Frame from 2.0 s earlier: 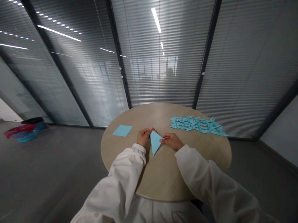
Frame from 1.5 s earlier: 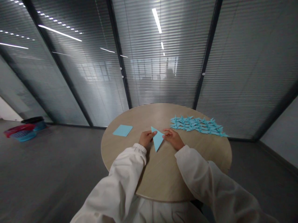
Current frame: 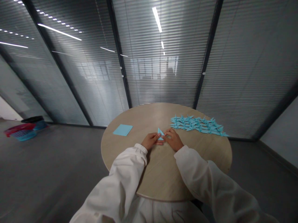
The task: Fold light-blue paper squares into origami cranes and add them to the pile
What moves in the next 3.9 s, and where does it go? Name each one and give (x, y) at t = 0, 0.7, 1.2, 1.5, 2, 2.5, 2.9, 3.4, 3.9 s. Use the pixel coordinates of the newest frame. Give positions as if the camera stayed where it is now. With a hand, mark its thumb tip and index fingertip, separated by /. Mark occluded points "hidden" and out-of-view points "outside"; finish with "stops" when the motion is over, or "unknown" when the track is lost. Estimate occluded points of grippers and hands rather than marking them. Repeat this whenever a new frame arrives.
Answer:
light-blue folded paper sheet: (161, 135) (164, 141) (164, 141) (164, 141) (164, 136) stops
left hand: (162, 134)/(163, 137) (164, 138)/(163, 143) (165, 138)/(160, 144) (164, 138)/(162, 144) (162, 137)/(161, 134) (164, 139)/(159, 135) (164, 138)/(159, 137) (162, 136)/(157, 134) (163, 135)/(162, 141)
right hand: (162, 136)/(163, 138) (163, 134)/(162, 133) (163, 132)/(161, 133) (163, 132)/(162, 133) (168, 129)/(167, 129) stops

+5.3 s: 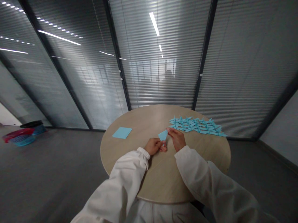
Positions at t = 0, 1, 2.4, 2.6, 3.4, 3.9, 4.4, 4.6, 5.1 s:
light-blue folded paper sheet: (163, 136) (164, 139) (164, 141) (161, 137) (157, 137) (159, 136) (160, 136) (159, 136) (156, 139)
left hand: (167, 141)/(166, 148) (162, 139)/(161, 145) (161, 137)/(160, 142) (158, 134)/(158, 139) (156, 133)/(155, 137) (158, 135)/(158, 129) (159, 133)/(160, 130) (156, 131)/(159, 129) (155, 132)/(159, 133)
right hand: (168, 130)/(167, 129) (163, 134)/(163, 135) (162, 135)/(162, 137) (162, 136)/(163, 139) (160, 139)/(160, 142) (162, 137)/(162, 141) (165, 132)/(167, 137) (165, 134)/(165, 134) (158, 146)/(157, 143)

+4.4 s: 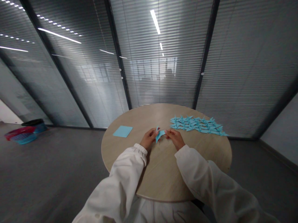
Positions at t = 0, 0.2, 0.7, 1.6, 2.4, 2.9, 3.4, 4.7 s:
left hand: (159, 132)/(160, 129) (156, 129)/(159, 128) (155, 131)/(159, 132) (154, 133)/(158, 132) (156, 130)/(159, 132) (159, 133)/(160, 131) (159, 135)/(158, 134) (164, 141)/(164, 142)
right hand: (165, 131)/(167, 136) (165, 133)/(165, 133) (158, 144)/(157, 142) (160, 140)/(157, 140) (161, 137)/(162, 138) (165, 133)/(167, 133) (165, 134)/(165, 126) (163, 139)/(165, 136)

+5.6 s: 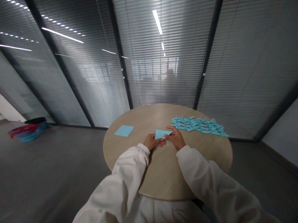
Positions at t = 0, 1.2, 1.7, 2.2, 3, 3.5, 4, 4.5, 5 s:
light-blue folded paper sheet: (162, 134) (160, 134) (160, 136) (162, 136) (162, 136) (161, 135) (161, 134) (165, 129) (166, 128)
left hand: (165, 140)/(164, 139) (163, 137)/(161, 136) (160, 133)/(157, 131) (161, 134)/(159, 129) (161, 134)/(159, 127) (164, 140)/(159, 127) (163, 138)/(158, 127) (163, 139)/(158, 127) (161, 138)/(160, 137)
right hand: (164, 136)/(167, 128) (163, 136)/(164, 138) (164, 134)/(166, 137) (164, 134)/(166, 136) (165, 134)/(166, 136) (168, 130)/(169, 132) (164, 135)/(165, 135) (169, 130)/(170, 133) (176, 126)/(177, 127)

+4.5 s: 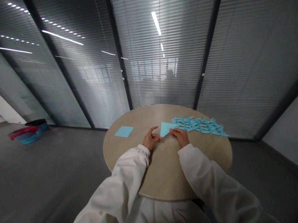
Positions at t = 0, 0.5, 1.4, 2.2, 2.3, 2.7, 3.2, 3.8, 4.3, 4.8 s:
light-blue folded paper sheet: (165, 129) (166, 129) (166, 138) (160, 137) (162, 137) (162, 134) (161, 138) stops
left hand: (163, 139)/(158, 128) (161, 138)/(160, 137) (163, 136)/(166, 134) (161, 137)/(158, 127) (160, 137)/(157, 127) (159, 133)/(157, 130) (161, 134)/(161, 136) (158, 130)/(159, 135) (156, 130)/(157, 135) (161, 135)/(160, 130)
right hand: (169, 130)/(170, 133) (176, 126)/(177, 127) (172, 128)/(170, 130) (163, 137)/(163, 132) (163, 139)/(163, 133) (166, 136)/(166, 133) (166, 134)/(167, 131) (167, 135)/(163, 134) (165, 138)/(160, 137) (167, 134)/(164, 132)

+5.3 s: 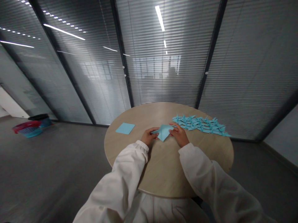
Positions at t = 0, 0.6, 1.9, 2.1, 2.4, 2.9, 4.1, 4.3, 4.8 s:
left hand: (160, 135)/(160, 130) (159, 129)/(159, 125) (163, 132)/(163, 131) (165, 136)/(164, 132) (163, 137)/(164, 132) (164, 135)/(165, 134) (164, 133)/(163, 136) (163, 133)/(162, 130) (163, 135)/(163, 134)
right hand: (170, 131)/(169, 125) (172, 130)/(167, 128) (166, 133)/(164, 133) (166, 133)/(164, 133) (165, 133)/(165, 134) (166, 132)/(164, 132) (165, 133)/(164, 129) (165, 134)/(164, 132) (166, 134)/(167, 132)

